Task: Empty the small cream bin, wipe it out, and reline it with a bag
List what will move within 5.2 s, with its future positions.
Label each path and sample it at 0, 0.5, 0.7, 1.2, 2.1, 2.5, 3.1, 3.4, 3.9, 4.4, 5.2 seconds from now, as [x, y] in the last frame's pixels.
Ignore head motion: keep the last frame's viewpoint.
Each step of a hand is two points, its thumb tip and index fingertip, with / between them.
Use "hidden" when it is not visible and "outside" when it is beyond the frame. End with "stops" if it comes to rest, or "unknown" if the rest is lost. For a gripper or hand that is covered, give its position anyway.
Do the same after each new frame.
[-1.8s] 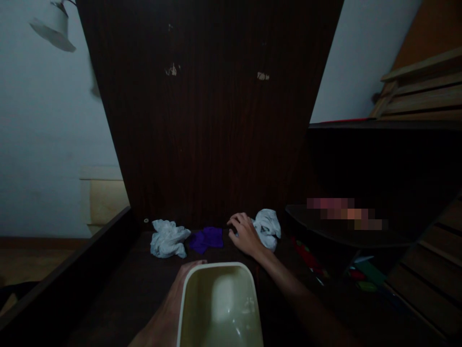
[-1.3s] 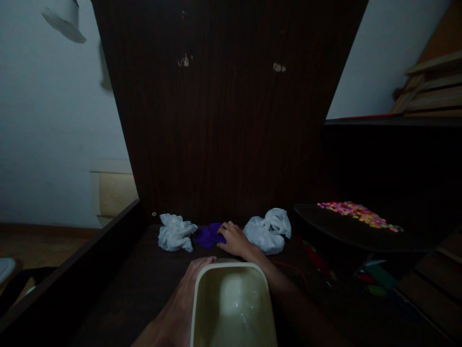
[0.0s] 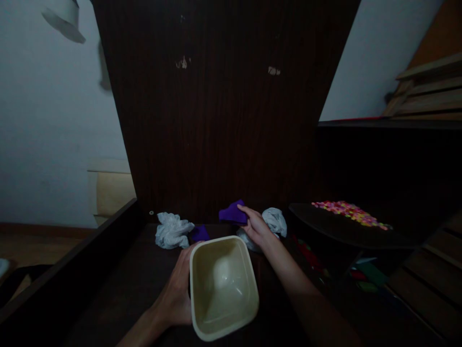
small cream plastic bin: [223, 285] [217, 258] [219, 253] [219, 252] [220, 262] [220, 261] [219, 266] [219, 265] [219, 267] [219, 269] [219, 262]
purple cloth: [233, 213] [257, 209] [243, 237] [218, 280] [221, 264] [222, 268] [223, 275] [220, 265] [220, 269] [221, 272] [221, 279]
left hand: [215, 306]/[206, 250] [210, 277]/[202, 232] [213, 269]/[204, 230] [211, 267]/[205, 233] [215, 290]/[203, 237] [216, 286]/[204, 238] [212, 294]/[202, 239] [213, 297]/[202, 240] [213, 289]/[203, 241] [211, 300]/[203, 241] [214, 285]/[201, 237]
right hand: [236, 205]/[236, 207] [259, 205]/[257, 201] [244, 244]/[231, 236] [215, 302]/[206, 295] [193, 343]/[198, 290] [194, 337]/[197, 294] outside/[205, 284] outside/[202, 271] unknown

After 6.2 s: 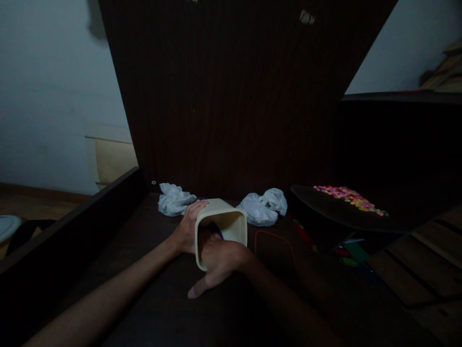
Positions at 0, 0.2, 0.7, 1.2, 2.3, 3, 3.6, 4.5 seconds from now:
purple cloth: [215, 230] [214, 241] [219, 228] [215, 231] [218, 232] [219, 238] [220, 244] [218, 236]
right hand: [193, 305]/[196, 245] [190, 329]/[196, 248] [192, 301]/[203, 241] [188, 309]/[192, 245] [201, 313]/[201, 255] [207, 301]/[211, 233] [210, 322]/[208, 247] [197, 327]/[197, 245]

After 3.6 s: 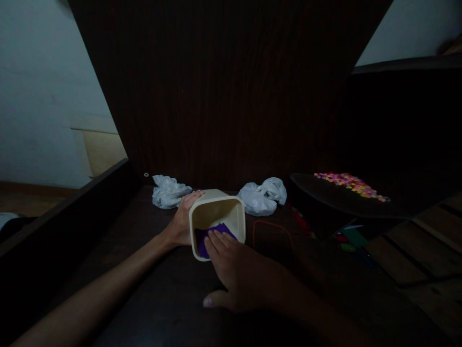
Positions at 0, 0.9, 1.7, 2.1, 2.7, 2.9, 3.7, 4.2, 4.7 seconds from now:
small cream plastic bin: [217, 223] [217, 222] [218, 221] [217, 221] [221, 209] [221, 214] [217, 220] [214, 224] [215, 226]
purple cloth: [215, 236] [213, 229] [214, 236] [214, 239] [217, 227] [217, 230] [213, 244] hidden hidden
left hand: [209, 237]/[202, 197] [209, 232]/[201, 199] [212, 236]/[204, 198] [210, 240]/[204, 197] [207, 234]/[205, 205] [210, 239]/[202, 206] unknown
right hand: [205, 315]/[203, 240] [191, 323]/[192, 238] [186, 291]/[199, 242] [203, 312]/[200, 243] [211, 242]/[207, 236] [198, 242]/[197, 239] [190, 308]/[205, 243] unknown

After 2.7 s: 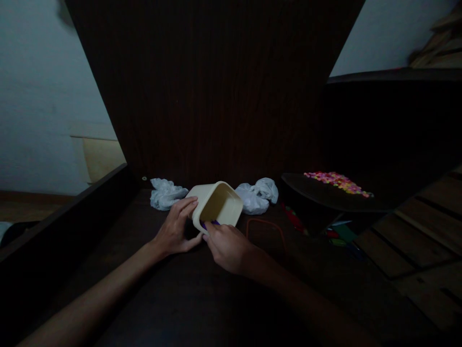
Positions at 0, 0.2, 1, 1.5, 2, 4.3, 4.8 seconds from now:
small cream plastic bin: [215, 206] [215, 211] [211, 217] [209, 221] [210, 222] [211, 211] [212, 215]
purple cloth: [212, 224] [212, 227] [209, 240] hidden hidden hidden [213, 229]
right hand: [206, 237]/[202, 233] [194, 237]/[193, 235] [187, 298]/[201, 239] unknown

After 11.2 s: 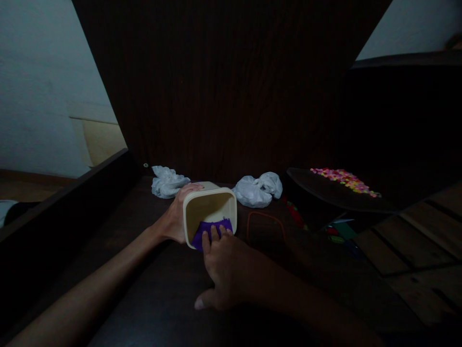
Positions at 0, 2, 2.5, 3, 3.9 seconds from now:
left hand: [201, 245]/[199, 193] [207, 239]/[203, 191] [209, 236]/[204, 189] [206, 232]/[201, 188] [203, 233]/[199, 187]
right hand: [204, 311]/[203, 233] [207, 216]/[206, 218] [208, 210]/[208, 211] [201, 216]/[198, 215] [197, 224]/[196, 223]

